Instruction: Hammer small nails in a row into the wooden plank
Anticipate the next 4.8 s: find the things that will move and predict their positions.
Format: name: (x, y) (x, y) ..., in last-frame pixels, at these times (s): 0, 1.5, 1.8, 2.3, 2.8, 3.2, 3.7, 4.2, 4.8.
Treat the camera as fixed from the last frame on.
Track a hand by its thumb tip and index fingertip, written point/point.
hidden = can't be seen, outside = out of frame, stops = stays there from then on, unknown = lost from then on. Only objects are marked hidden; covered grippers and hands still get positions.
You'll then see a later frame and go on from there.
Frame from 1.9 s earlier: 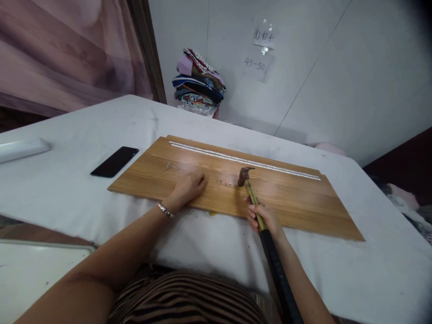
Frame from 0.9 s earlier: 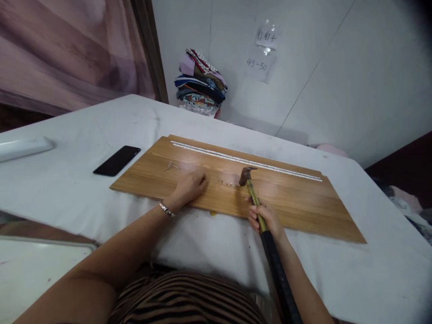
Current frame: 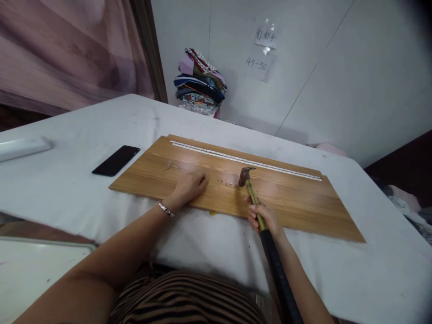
claw hammer with yellow and black handle: (264, 229) (264, 231) (264, 231) (266, 232) (267, 232) (267, 233) (265, 230) (259, 207) (175, 205)
left hand: (206, 179)/(203, 183) (207, 180)/(201, 183) (206, 180)/(201, 184) (206, 180)/(202, 183) (205, 178)/(202, 182) (205, 178)/(202, 182) (205, 179)/(202, 182) (238, 167)/(240, 175) (219, 169)/(221, 182)
right hand: (250, 206)/(247, 200) (250, 206)/(247, 200) (249, 207)/(245, 201) (250, 206)/(246, 201) (250, 207)/(245, 200) (250, 208)/(245, 201) (251, 205)/(246, 199) (252, 175)/(253, 175) (229, 205)/(227, 193)

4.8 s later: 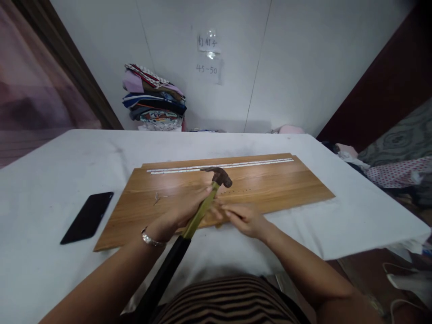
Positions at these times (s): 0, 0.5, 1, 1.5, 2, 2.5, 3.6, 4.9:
claw hammer with yellow and black handle: (185, 237) (192, 226) (201, 222) (197, 222) (196, 222) (197, 223) (196, 225) (200, 224)
left hand: (213, 186)/(218, 196) (225, 189)/(224, 197) (228, 189)/(224, 202) (224, 191)/(222, 202) (226, 190)/(223, 201) (226, 191)/(224, 202) (225, 191)/(221, 203) (228, 192)/(224, 203)
right hand: (232, 213)/(226, 203) (266, 179)/(264, 177) (263, 181)/(262, 178) stops

